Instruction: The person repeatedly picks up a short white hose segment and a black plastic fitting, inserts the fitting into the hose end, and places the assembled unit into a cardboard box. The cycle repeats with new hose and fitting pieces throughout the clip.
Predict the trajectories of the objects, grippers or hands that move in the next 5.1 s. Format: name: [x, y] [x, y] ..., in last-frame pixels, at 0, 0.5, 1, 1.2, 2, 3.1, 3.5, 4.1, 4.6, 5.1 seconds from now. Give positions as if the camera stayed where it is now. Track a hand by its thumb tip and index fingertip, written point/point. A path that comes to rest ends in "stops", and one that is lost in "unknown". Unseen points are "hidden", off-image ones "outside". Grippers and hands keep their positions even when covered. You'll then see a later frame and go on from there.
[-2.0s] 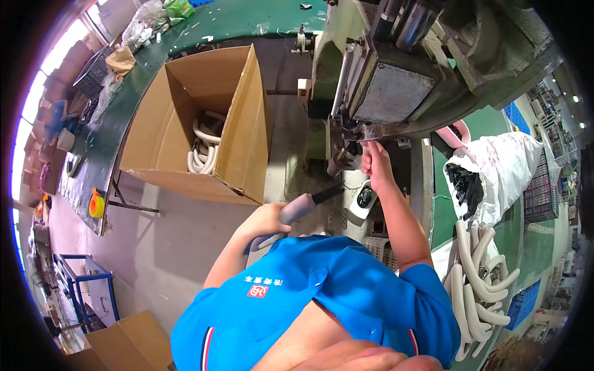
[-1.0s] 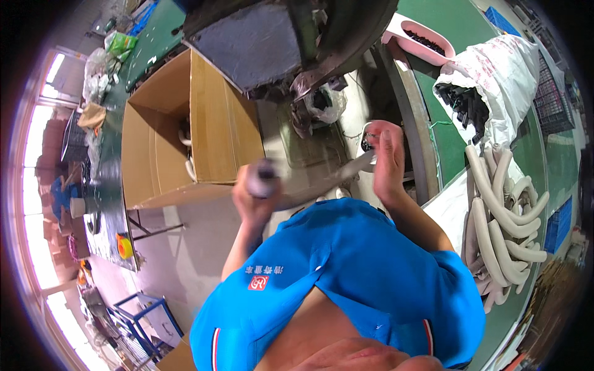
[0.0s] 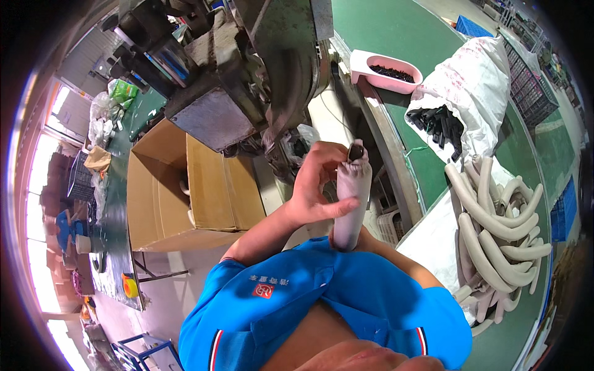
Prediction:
curved white foam hose: [348, 223] [331, 219] [338, 213] [342, 207] [299, 220] [287, 239] [288, 240] [291, 237] [266, 209] [267, 211]
black plastic fitting: hidden hidden hidden hidden hidden [320, 186] [314, 190] [314, 196] [280, 145] [292, 147]
left hand: [355, 205]/[343, 161] [344, 223]/[323, 191] [352, 227]/[333, 178] [355, 219]/[333, 166] [311, 234]/[304, 192] [311, 246]/[311, 222] [314, 245]/[311, 221] [311, 241]/[312, 218] [286, 185]/[283, 172] [285, 195]/[274, 173]
right hand: [332, 254]/[329, 234] [342, 238]/[337, 206] [329, 213]/[342, 186] [336, 196]/[350, 191] [441, 144]/[445, 147] [315, 199]/[315, 196] [319, 175]/[330, 186] [302, 169]/[320, 182] [276, 128]/[285, 128] [291, 128]/[293, 128]

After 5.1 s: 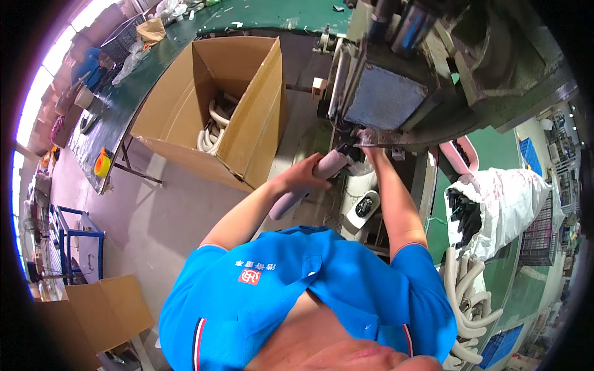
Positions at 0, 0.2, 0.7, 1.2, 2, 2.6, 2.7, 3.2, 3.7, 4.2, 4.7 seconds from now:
curved white foam hose: [299, 188] [295, 190] [296, 186] [294, 182] [269, 208] [275, 213] [272, 211] [135, 137] hidden hidden hidden
black plastic fitting: [351, 148] [352, 146] [358, 144] [359, 141] [333, 190] [342, 246] [341, 242] [246, 141] hidden hidden hidden
curved white foam hose: [458, 315] [458, 315] [458, 315] [458, 315] [458, 315] [458, 315] [458, 315] [458, 315] [458, 315] [475, 269] [344, 231]
left hand: [327, 186]/[326, 160] [311, 195]/[309, 171] [311, 190]/[308, 172] [311, 186]/[311, 166] [275, 218]/[279, 201] [302, 237]/[306, 223] [302, 235]/[306, 222] [187, 152]/[185, 137] [258, 190]/[263, 177] [321, 218]/[331, 203] [313, 250]/[329, 227]
right hand: [356, 131]/[356, 132] [352, 154]/[355, 155] [362, 151]/[364, 150] [366, 143]/[363, 144] [371, 159]/[359, 162] [340, 228]/[345, 246] [337, 226]/[340, 243] [349, 206]/[342, 222] [407, 236]/[411, 240] [465, 264]/[474, 275] [438, 223]/[441, 220]

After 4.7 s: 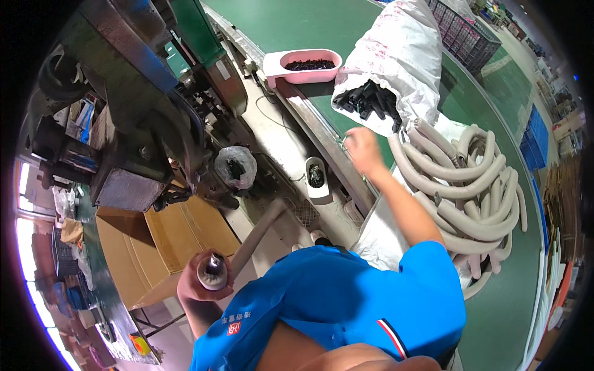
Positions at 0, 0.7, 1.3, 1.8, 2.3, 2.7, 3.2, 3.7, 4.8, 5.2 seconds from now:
curved white foam hose: [237, 262] [239, 270] [227, 251] [214, 263] [205, 256] [206, 258] [207, 261] [208, 259] [213, 283] [201, 283]
black plastic fitting: hidden [383, 114] [255, 196] [227, 210] [211, 185] [227, 182] [232, 173] [232, 171] [231, 224] [266, 248]
left hand: [232, 293]/[227, 268] [247, 277]/[239, 258] [256, 248]/[245, 225] [234, 248]/[233, 232] [220, 220]/[220, 215] [224, 221]/[224, 220] [224, 216]/[226, 215] [226, 215]/[227, 217] [236, 267]/[234, 254] [265, 263]/[259, 251]
right hand: [349, 141]/[350, 136] [384, 101]/[379, 104] [258, 171]/[259, 177] [220, 189]/[226, 195] [208, 169]/[209, 159] [230, 154]/[230, 156] [246, 164]/[253, 159] [240, 164]/[252, 157] [215, 173]/[221, 177] [238, 224]/[249, 239]

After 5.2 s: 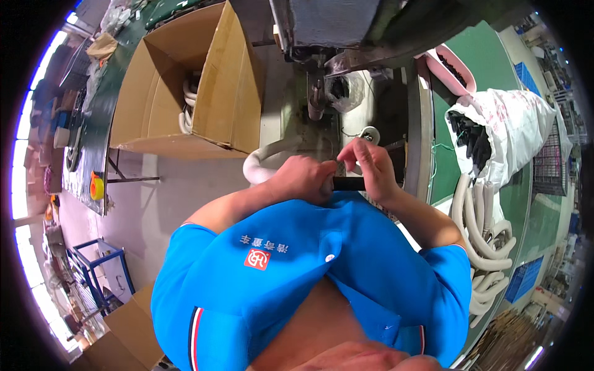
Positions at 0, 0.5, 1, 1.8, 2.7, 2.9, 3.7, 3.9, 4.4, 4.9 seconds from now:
curved white foam hose: [254, 171] [260, 189] [280, 182] [277, 183] [372, 160] [388, 183] [391, 183] [388, 183] [392, 190] [393, 194]
black plastic fitting: [349, 184] [333, 205] [361, 197] [360, 197] hidden hidden hidden hidden hidden hidden
left hand: [325, 194]/[327, 179] [318, 213]/[322, 201] [295, 194]/[305, 176] [297, 195]/[311, 177] [368, 153]/[368, 106] [418, 160]/[411, 114] [424, 175]/[418, 120] [418, 175]/[412, 135] [409, 185]/[412, 149] [410, 196]/[421, 143]
right hand: [358, 145]/[345, 164] [328, 172]/[335, 190] [367, 183]/[371, 202] [356, 176]/[357, 193] [350, 195]/[359, 170] [347, 200]/[356, 185] [353, 190]/[363, 177] [351, 191]/[359, 178] [428, 183]/[442, 154] [408, 170]/[421, 172]

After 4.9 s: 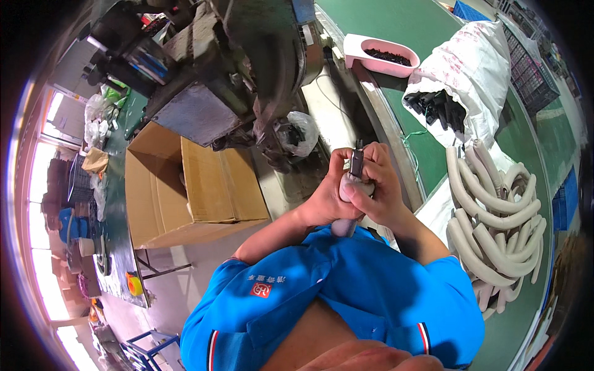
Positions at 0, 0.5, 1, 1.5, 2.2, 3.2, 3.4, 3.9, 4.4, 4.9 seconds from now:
curved white foam hose: [346, 215] [320, 192] [309, 203] [315, 205] [290, 235] [268, 204] [267, 205] [265, 206] [265, 203] [262, 206]
black plastic fitting: hidden hidden hidden [391, 121] [317, 167] [268, 137] [271, 137] [288, 132] [296, 125] [289, 133]
left hand: [367, 207]/[355, 155] [333, 201]/[328, 191] [324, 210]/[314, 196] [327, 213]/[323, 192] [301, 242]/[296, 220] [282, 200]/[272, 187] [278, 200]/[272, 190] [276, 201]/[276, 192] [276, 197]/[277, 186] [274, 197]/[272, 191]
right hand: [346, 188]/[364, 182] [388, 123]/[386, 125] [425, 108]/[429, 99] [394, 115]/[403, 118] [314, 165]/[310, 163] [263, 125]/[267, 122] [270, 130]/[274, 125] [289, 135]/[291, 133] [306, 131]/[310, 130] [295, 122]/[296, 113]

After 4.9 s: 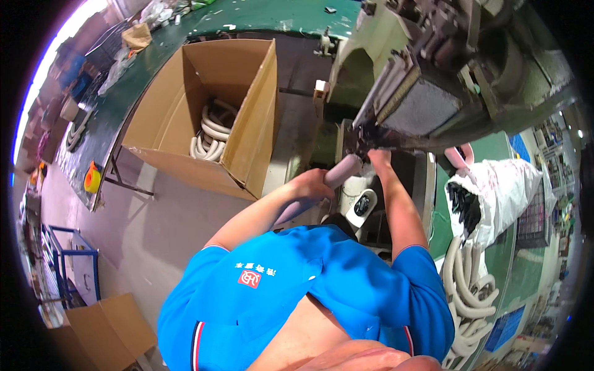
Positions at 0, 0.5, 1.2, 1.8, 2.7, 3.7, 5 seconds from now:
curved white foam hose: [311, 193] [267, 207] [285, 197] [232, 164] hidden hidden hidden
black plastic fitting: [366, 148] [330, 176] [364, 231] [352, 214] hidden hidden hidden
curved white foam hose: [459, 301] [459, 301] [459, 301] [459, 301] [452, 293] [369, 239] [370, 233]
black plastic fitting: hidden hidden hidden hidden hidden [459, 202] [397, 222]
left hand: [331, 193]/[328, 186] [280, 217]/[285, 201] [314, 228]/[316, 214] [283, 202]/[295, 193] [292, 207]/[295, 196] [325, 254]/[334, 231] [361, 247]/[368, 224]
right hand: [366, 142]/[370, 135] [366, 146]/[365, 147] [366, 213]/[376, 230] [359, 206]/[345, 214] [443, 278]/[448, 277] [459, 198]/[462, 202] [396, 207]/[401, 208]

